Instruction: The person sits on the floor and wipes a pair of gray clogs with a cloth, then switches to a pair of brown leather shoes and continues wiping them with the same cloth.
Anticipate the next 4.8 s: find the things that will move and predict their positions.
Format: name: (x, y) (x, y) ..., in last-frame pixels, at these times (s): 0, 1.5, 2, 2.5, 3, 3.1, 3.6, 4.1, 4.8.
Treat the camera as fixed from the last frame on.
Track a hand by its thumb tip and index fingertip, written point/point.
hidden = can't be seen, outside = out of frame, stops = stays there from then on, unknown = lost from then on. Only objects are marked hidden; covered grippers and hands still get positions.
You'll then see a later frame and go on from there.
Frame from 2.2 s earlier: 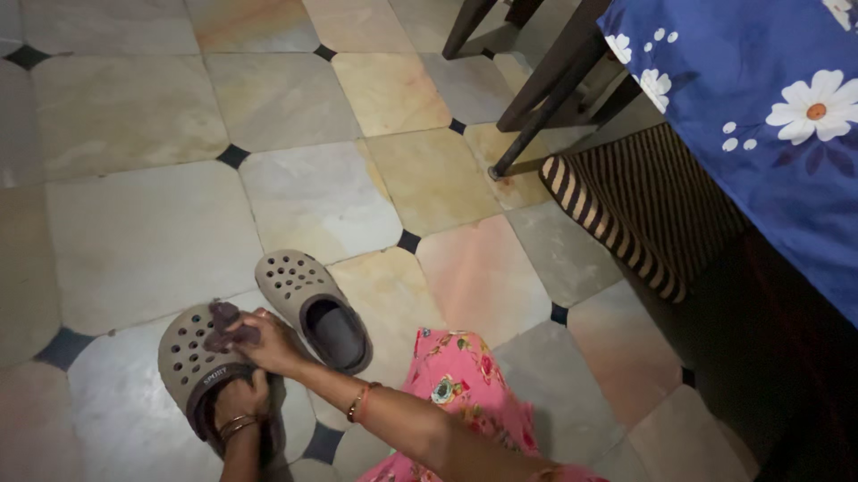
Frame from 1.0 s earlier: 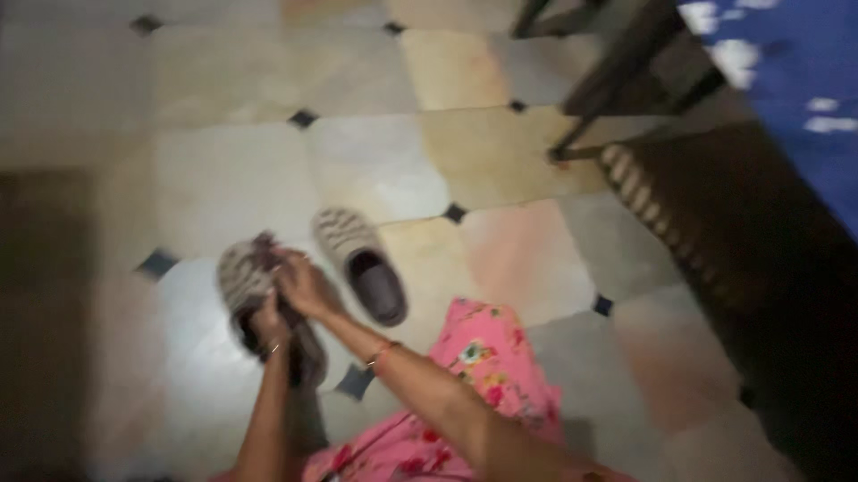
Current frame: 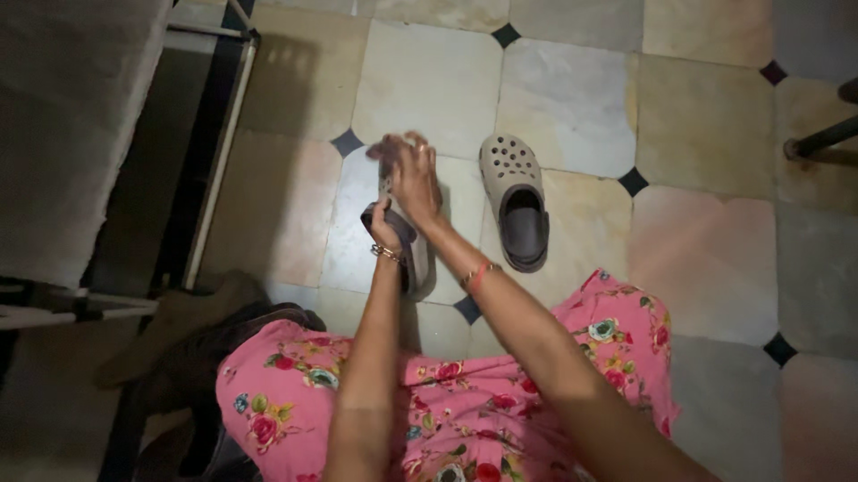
gray clog: (405, 225) (393, 195) (398, 204) (396, 210) (396, 191) (396, 188) (390, 206) (398, 189) (385, 207)
purple-brown cloth: (390, 150) (406, 224) (395, 140) (396, 128) (360, 204) (356, 207) (379, 136) (357, 226) (373, 153)
left hand: (379, 195)/(386, 202) (380, 196)/(390, 190) (412, 192)/(417, 205) (439, 216)/(427, 215) (433, 213)/(389, 200) (437, 213)/(395, 196) (433, 208)/(423, 220) (429, 212)/(420, 220) (418, 196)/(418, 205)
right hand: (395, 163)/(395, 137) (412, 228)/(414, 203) (405, 144)/(408, 123) (407, 146)/(400, 129) (372, 229)/(356, 222) (371, 229)/(354, 225) (401, 158)/(382, 137) (349, 256)/(344, 251) (399, 171)/(376, 159)

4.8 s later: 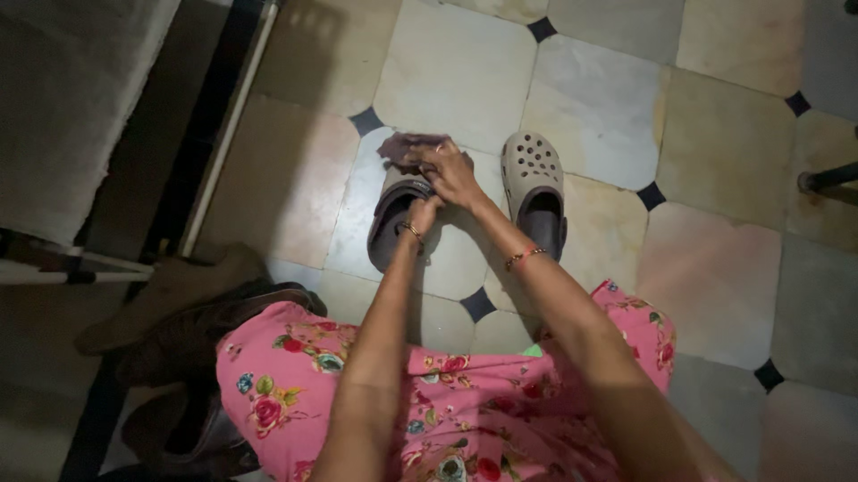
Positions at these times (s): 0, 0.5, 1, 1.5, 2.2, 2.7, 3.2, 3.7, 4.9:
purple-brown cloth: (406, 149) (405, 158) (401, 155) (402, 161) (401, 147) (406, 150) (410, 134) (438, 164) (520, 181)
left hand: (443, 197)/(440, 205) (448, 207)/(445, 216) (446, 212)/(442, 213) (449, 207)/(445, 206) (451, 209)/(444, 200) (449, 208)/(446, 202) (450, 207)/(444, 208) (445, 209)/(438, 210) (462, 227)/(441, 214)
right hand: (430, 170)/(409, 155) (439, 172)/(413, 155) (426, 173)/(404, 158) (428, 173)/(414, 155) (428, 167)/(418, 157) (430, 164)/(417, 147) (432, 154)/(425, 137) (443, 180)/(448, 168) (521, 185)/(534, 180)

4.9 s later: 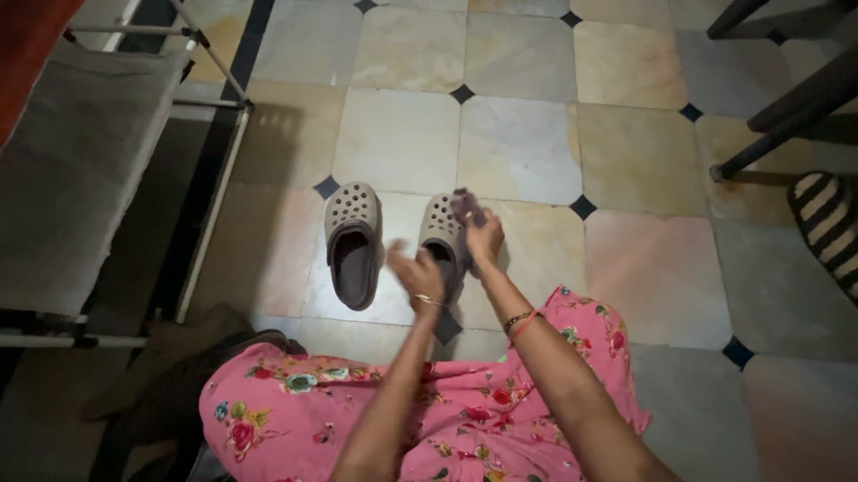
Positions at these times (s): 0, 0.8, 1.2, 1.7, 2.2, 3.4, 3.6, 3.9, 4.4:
gray clog: (442, 246) (442, 264) (441, 259) (441, 256) stops
purple-brown cloth: (466, 209) (436, 185) (423, 208) (418, 205) (419, 203) (448, 205) (457, 228) (459, 219) (443, 196)
left hand: (421, 252)/(401, 245) (470, 270)/(449, 279) (468, 263)/(452, 275) (464, 263)/(453, 264) (468, 260)/(454, 264) (449, 240)/(450, 259) (450, 240)/(450, 263) stops
right hand: (467, 212)/(478, 206) (449, 215)/(437, 197) (439, 233)/(418, 223) (434, 225)/(424, 209) (431, 229)/(419, 211) (449, 223)/(447, 212) (459, 243)/(460, 230) (461, 228)/(466, 219) (439, 196)/(438, 185)

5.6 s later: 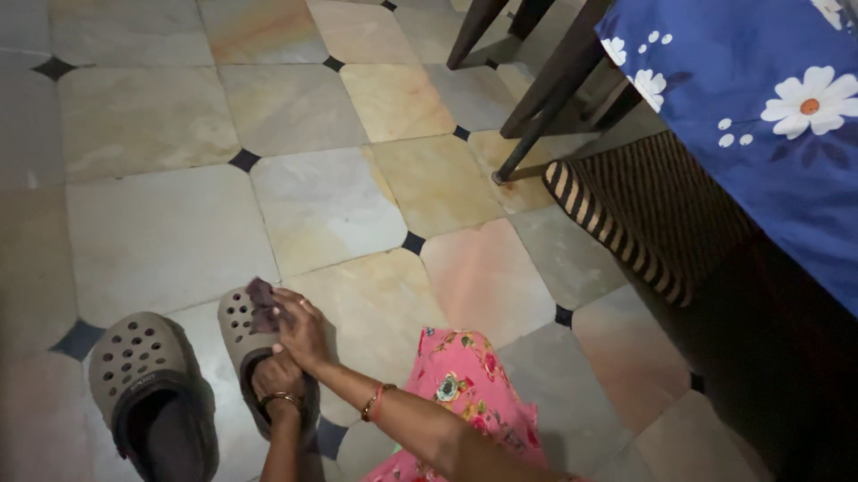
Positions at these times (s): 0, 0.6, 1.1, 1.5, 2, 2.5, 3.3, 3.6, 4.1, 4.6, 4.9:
purple-brown cloth: (264, 305) (219, 312) (238, 374) (260, 342) (252, 324) (250, 376) (231, 296) (240, 327) (214, 305) (233, 341) (227, 344)
left hand: (281, 345)/(291, 370) (302, 354)/(291, 375) (304, 362)/(295, 375) (305, 361)/(296, 370) (306, 358)/(294, 361) (304, 356)/(292, 368) (301, 353)/(287, 373) (296, 353)/(287, 371) stops
right hand: (280, 316)/(275, 296) (236, 336)/(214, 330) (242, 433)/(249, 430) (224, 383)/(225, 378) (220, 367)/(227, 365) (253, 437)/(260, 434) (234, 328)/(228, 314) (252, 354)/(251, 341) (219, 321)/(197, 308) (246, 361)/(238, 352) (249, 347)/(224, 343)

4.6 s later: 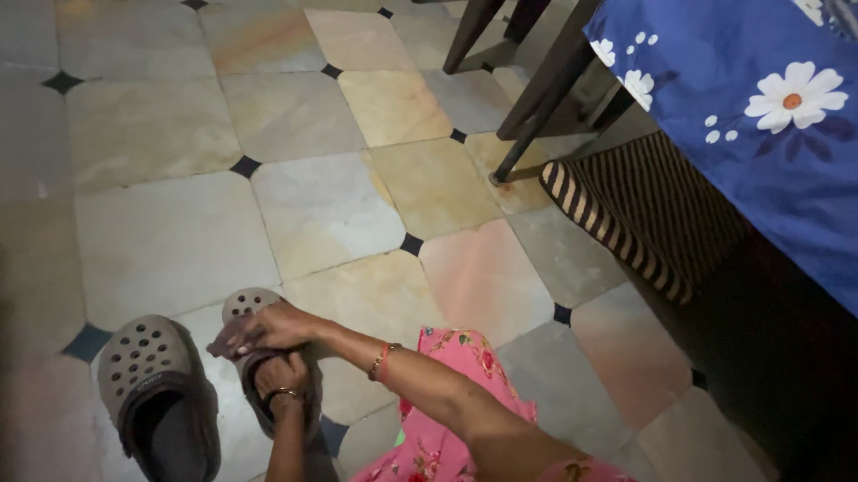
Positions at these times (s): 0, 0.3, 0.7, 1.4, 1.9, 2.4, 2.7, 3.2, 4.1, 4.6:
gray clog: (271, 360) (271, 362) (274, 358) (269, 360) (270, 358) (268, 358) (269, 360) (263, 363) (241, 358) (235, 392)
purple-brown cloth: (233, 337) (228, 339) (222, 314) (259, 322) (242, 303) (235, 295) (237, 306) (272, 315) (268, 365) (317, 348)
left hand: (296, 348)/(288, 367) (295, 350)/(288, 365) (295, 346)/(287, 366) (295, 347)/(287, 367) (295, 347)/(285, 366) (285, 342)/(285, 368) (279, 342)/(285, 367) (276, 343)/(287, 366) (251, 343)/(263, 366) (233, 373)/(230, 376)
right hand: (246, 356)/(238, 348) (249, 343)/(225, 339) (233, 329)/(209, 312) (263, 341)/(259, 334) (257, 327)/(240, 299) (241, 322)/(231, 304) (252, 331)/(242, 317) (274, 338)/(266, 320) (282, 356)/(279, 340) (306, 347)/(312, 321)

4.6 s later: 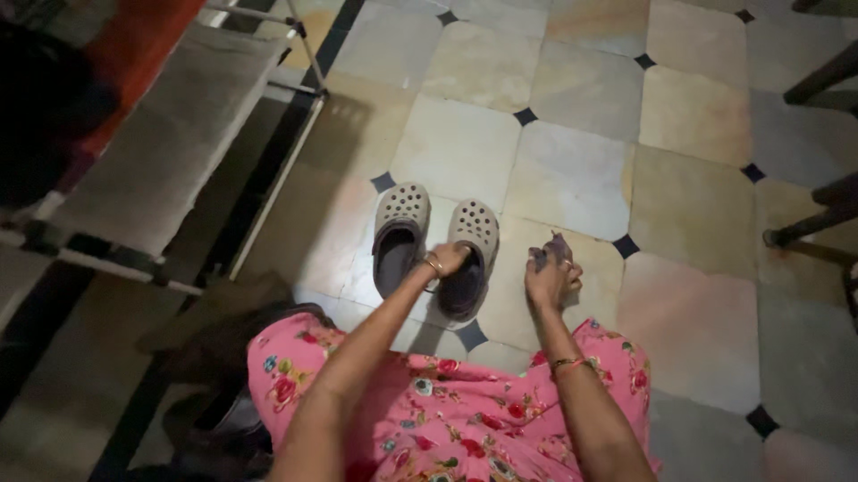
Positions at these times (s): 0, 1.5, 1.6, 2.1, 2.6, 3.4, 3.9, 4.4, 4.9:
gray clog: (399, 241) (320, 168) (276, 162) (189, 185) (186, 207) (163, 238) stops
gray clog: (466, 260) (386, 188) (346, 159) (217, 147) (209, 164) (219, 172) stops
purple-brown cloth: (554, 252) (504, 311) stops
dark brown leather shoe: (241, 335) (241, 335) (241, 335) (241, 335) (241, 335) (241, 335) (241, 335) (241, 335) (280, 340)
left hand: (473, 248)/(467, 250) (344, 197)/(342, 202) (300, 192)/(300, 195) (179, 184)/(188, 193) (193, 191)/(204, 207) (218, 292)/(201, 270) (205, 398)/(200, 388) (252, 454)/(219, 422) (233, 421)/(234, 418)
right hand: (531, 261)/(547, 246) (378, 231)/(385, 222) (345, 213)/(351, 205) (209, 200)/(201, 185) (186, 197)/(172, 188) (241, 275)/(216, 242) (295, 321)/(288, 303) (276, 351)/(262, 328) (315, 355)/(292, 341)

